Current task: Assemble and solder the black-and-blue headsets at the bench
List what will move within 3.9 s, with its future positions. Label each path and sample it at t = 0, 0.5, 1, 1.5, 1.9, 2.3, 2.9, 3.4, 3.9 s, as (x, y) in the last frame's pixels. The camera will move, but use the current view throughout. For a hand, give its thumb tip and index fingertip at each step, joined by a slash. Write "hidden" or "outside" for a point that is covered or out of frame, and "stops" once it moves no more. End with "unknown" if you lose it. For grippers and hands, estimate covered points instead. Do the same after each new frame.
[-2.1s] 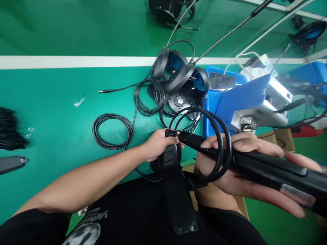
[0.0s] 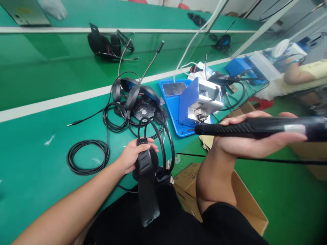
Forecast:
black electric screwdriver: (261, 128) (191, 158) (187, 151) (170, 152) (172, 153) (280, 136) (242, 112) (225, 151) (190, 149)
left hand: (153, 146)/(152, 142) (151, 148)/(151, 145) (151, 146)/(150, 149) (151, 146)/(149, 149) (150, 147)/(149, 148) (141, 158)/(150, 145) (152, 148)/(148, 144) (151, 156)/(149, 146) (149, 155)/(148, 145)
right hand: (300, 142)/(281, 118) (223, 172)/(203, 138) (223, 179)/(184, 138) (201, 163)/(173, 139) (198, 173)/(178, 141) outside/(310, 131) (266, 108)/(277, 102) (263, 161)/(234, 132) (213, 165)/(197, 136)

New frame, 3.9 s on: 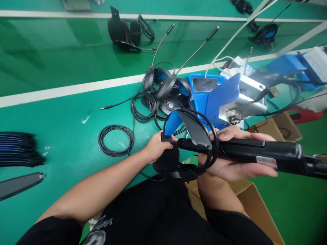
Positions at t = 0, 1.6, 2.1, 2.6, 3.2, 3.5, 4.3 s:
black electric screwdriver: (243, 150) (306, 123) (302, 119) (307, 190) (255, 181) (250, 179) (324, 119)
black-and-blue headset with wide head strap: (173, 151) (169, 149) (170, 151) (167, 153) (167, 149) (169, 148) (165, 148)
left hand: (174, 148)/(173, 138) (176, 148)/(175, 142) (176, 148)/(174, 142) (175, 148)/(172, 141) (173, 143)/(174, 139) (172, 143)/(170, 137) (171, 140)/(167, 134)
right hand: (281, 172)/(254, 137) outside outside outside (297, 222)/(277, 170) (306, 222)/(271, 167) outside

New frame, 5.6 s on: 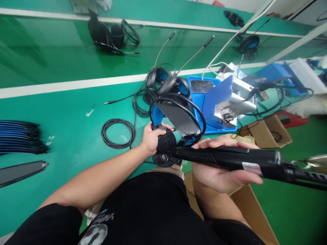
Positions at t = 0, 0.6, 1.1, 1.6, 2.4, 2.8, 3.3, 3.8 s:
black electric screwdriver: (227, 158) (216, 160) (219, 158) (303, 120) (306, 135) (281, 112) (282, 119) (230, 144)
right hand: (275, 186)/(238, 144) (253, 187)/(229, 145) (239, 185)/(223, 148) outside outside (326, 109)/outside outside/(302, 104) (270, 156)/(249, 129)

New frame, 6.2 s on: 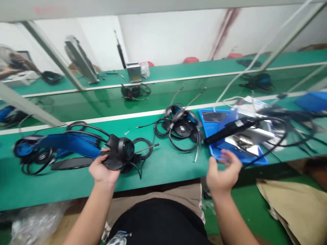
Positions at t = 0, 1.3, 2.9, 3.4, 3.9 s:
black-and-blue headset with wide head strap: (117, 151) (132, 159) (141, 161) (151, 156) (162, 161)
left hand: (107, 158)/(104, 155) (123, 158)/(119, 155) (118, 178)/(140, 170) unknown
right hand: (206, 157)/(218, 149) (160, 159)/(159, 162) (157, 153)/(158, 151) (147, 156)/(152, 154) (163, 153)/(163, 152)

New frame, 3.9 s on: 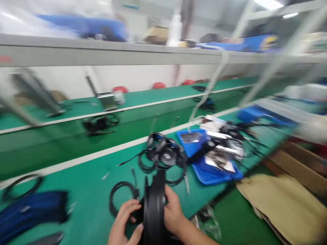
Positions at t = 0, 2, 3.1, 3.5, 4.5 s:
black-and-blue headset with wide head strap: (152, 211) (146, 203) (152, 203) (152, 203) (156, 199)
black headset with microphone and red wire: (99, 124) (18, 141) (56, 180) (77, 168) (71, 183)
right hand: (152, 199)/(151, 196) (140, 194)/(144, 188) (143, 196)/(149, 189) (144, 198)/(150, 187) (146, 194)/(152, 185)

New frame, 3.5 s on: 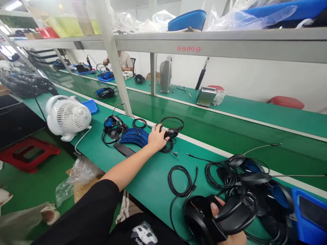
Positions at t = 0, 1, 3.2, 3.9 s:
black-and-blue headset with wide head strap: (215, 218) (218, 219) outside outside
black headset with microphone and red wire: (169, 133) (164, 139) stops
left hand: (167, 139)/(165, 133) (159, 146)/(161, 135) (199, 213)/(203, 202) (213, 216)/(210, 217)
right hand: (213, 206)/(215, 202) (213, 204)/(216, 202) (225, 234)/(231, 235) (218, 216)/(218, 209)

